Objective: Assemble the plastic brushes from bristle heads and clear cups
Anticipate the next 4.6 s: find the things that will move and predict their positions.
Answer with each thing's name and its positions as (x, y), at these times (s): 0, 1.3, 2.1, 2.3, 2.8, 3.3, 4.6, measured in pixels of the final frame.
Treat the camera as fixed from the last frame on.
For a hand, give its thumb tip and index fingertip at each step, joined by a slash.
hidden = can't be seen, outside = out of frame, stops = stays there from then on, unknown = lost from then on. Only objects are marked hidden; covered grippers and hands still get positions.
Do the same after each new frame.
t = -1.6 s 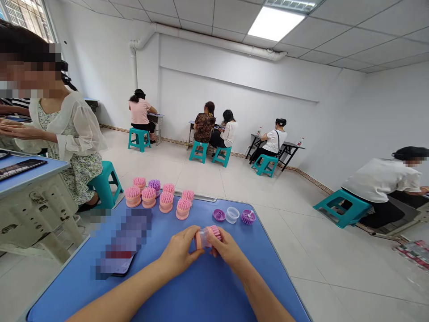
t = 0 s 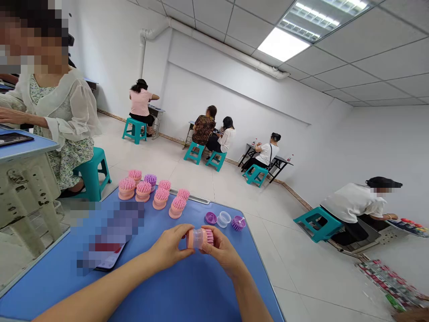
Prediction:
peach plastic cap: (190, 239) (193, 239) (185, 237) (186, 238) (184, 235) (184, 234) (182, 227)
left hand: (191, 250)/(196, 230) (192, 247)/(200, 231) (201, 246)/(196, 227) (199, 243)/(198, 234) (196, 235)/(191, 241) (197, 234)/(191, 243) (194, 228)/(191, 214)
right hand: (202, 244)/(201, 228) (207, 228)/(202, 244) (208, 233)/(201, 234) (206, 233)/(198, 238) (208, 232)/(198, 228) (199, 247)/(199, 228) (202, 244)/(202, 231)

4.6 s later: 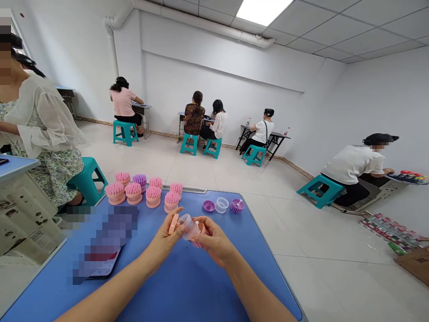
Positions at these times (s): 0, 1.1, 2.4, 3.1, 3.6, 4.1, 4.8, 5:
pink bristle head: (199, 233) (214, 224) (212, 231) (206, 236) (205, 244) (205, 232) stops
clear plastic cup: (188, 226) (196, 212) (189, 228) (191, 233) (192, 242) (192, 233) stops
peach plastic cap: (174, 224) (169, 225) (175, 231) (178, 233) stops
left hand: (185, 223)/(183, 208) (166, 212)/(176, 219) (190, 239)/(189, 222) (191, 235)/(194, 233) (193, 237)/(188, 250) (194, 238)/(196, 236) (192, 241)/(192, 224) (191, 240)/(190, 223)
right hand: (194, 237)/(195, 223) (222, 215)/(215, 210) (206, 237)/(202, 216) (198, 249)/(195, 222) (200, 255)/(192, 227) (198, 235)/(197, 227) (208, 221)/(199, 234) (201, 243)/(198, 218)

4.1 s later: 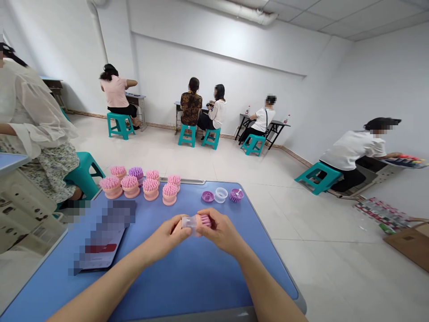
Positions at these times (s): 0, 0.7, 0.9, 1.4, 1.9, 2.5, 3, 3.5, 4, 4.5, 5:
peach plastic cap: (178, 227) (178, 228) (178, 227) (178, 228) (177, 229) (169, 224) (170, 227) (173, 230) (175, 229) (176, 228) (178, 220)
left hand: (192, 229)/(194, 227) (191, 232)/(190, 215) (189, 231)/(189, 214) (191, 235)/(192, 215) (191, 234)/(190, 215) (169, 204)/(179, 218) (171, 207)/(179, 225) (176, 213)/(182, 224) (177, 211)/(185, 223) (179, 212)/(188, 219) (184, 218)/(187, 212)
right hand: (196, 226)/(195, 218) (206, 212)/(198, 225) (199, 234)/(196, 209) (198, 227)/(194, 217) (197, 228)/(193, 216) (196, 228)/(195, 212) (195, 235)/(194, 216) (193, 235)/(192, 216) (194, 233)/(194, 215) stops

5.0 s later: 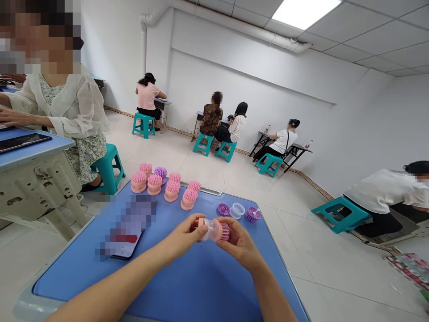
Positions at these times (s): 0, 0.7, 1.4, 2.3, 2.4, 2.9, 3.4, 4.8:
peach plastic cap: (200, 225) (201, 228) (199, 226) (197, 235) (198, 235) (203, 230) stops
left hand: (208, 225)/(208, 219) (212, 243)/(211, 219) (213, 241)/(212, 218) (206, 219)/(206, 245) (205, 220)/(204, 246) (211, 248)/(210, 220) (209, 246)/(209, 219) (208, 245)/(209, 220)
right hand: (218, 242)/(218, 223) (223, 242)/(221, 224) (225, 243)/(223, 222) (217, 248)/(215, 226) (217, 248)/(214, 226) (219, 233)/(215, 223) (219, 231)/(214, 229) (218, 235)/(214, 225)

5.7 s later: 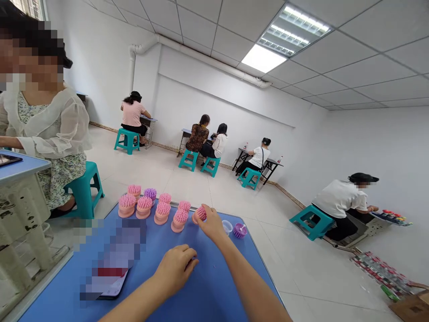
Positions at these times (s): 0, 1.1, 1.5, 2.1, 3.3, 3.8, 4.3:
purple bristle head: (239, 231) (239, 231) (239, 231) (240, 227) (209, 247) (215, 250) (209, 254)
clear plastic cup: (227, 227) (227, 227) (227, 227) (227, 226) (196, 246) (196, 247) (202, 253)
left hand: (194, 259)/(197, 262) (193, 254)/(195, 256) (200, 257)/(200, 254) (228, 232)/(221, 213) (202, 256)/(199, 235) (200, 254)/(201, 234) (206, 260)/(205, 246)

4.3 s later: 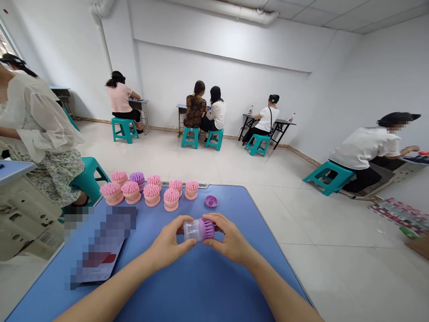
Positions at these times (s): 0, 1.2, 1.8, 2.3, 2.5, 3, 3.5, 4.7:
purple bristle head: (206, 229) (206, 235) (204, 231) (205, 230) (207, 234) (207, 235) (219, 218) (229, 212)
clear plastic cup: (192, 231) (193, 236) (190, 233) (191, 234) (192, 236) (193, 237) (208, 218) (223, 213)
purple plastic cap: (211, 201) (211, 201) (211, 201) (211, 201) (211, 201) (211, 201) (211, 201) (208, 221)
left hand: (194, 239)/(195, 224) (195, 245)/(197, 229) (191, 241)/(195, 224) (192, 243)/(196, 226) (192, 243)/(199, 227) (194, 247)/(199, 229) (194, 241)/(193, 212) (212, 229)/(208, 201)
right hand: (204, 242)/(201, 218) (206, 232)/(201, 231) (207, 233)/(202, 221) (203, 241)/(200, 221) (203, 233)/(201, 235) (202, 243)/(199, 229) (218, 217)/(217, 210) (236, 213)/(227, 206)

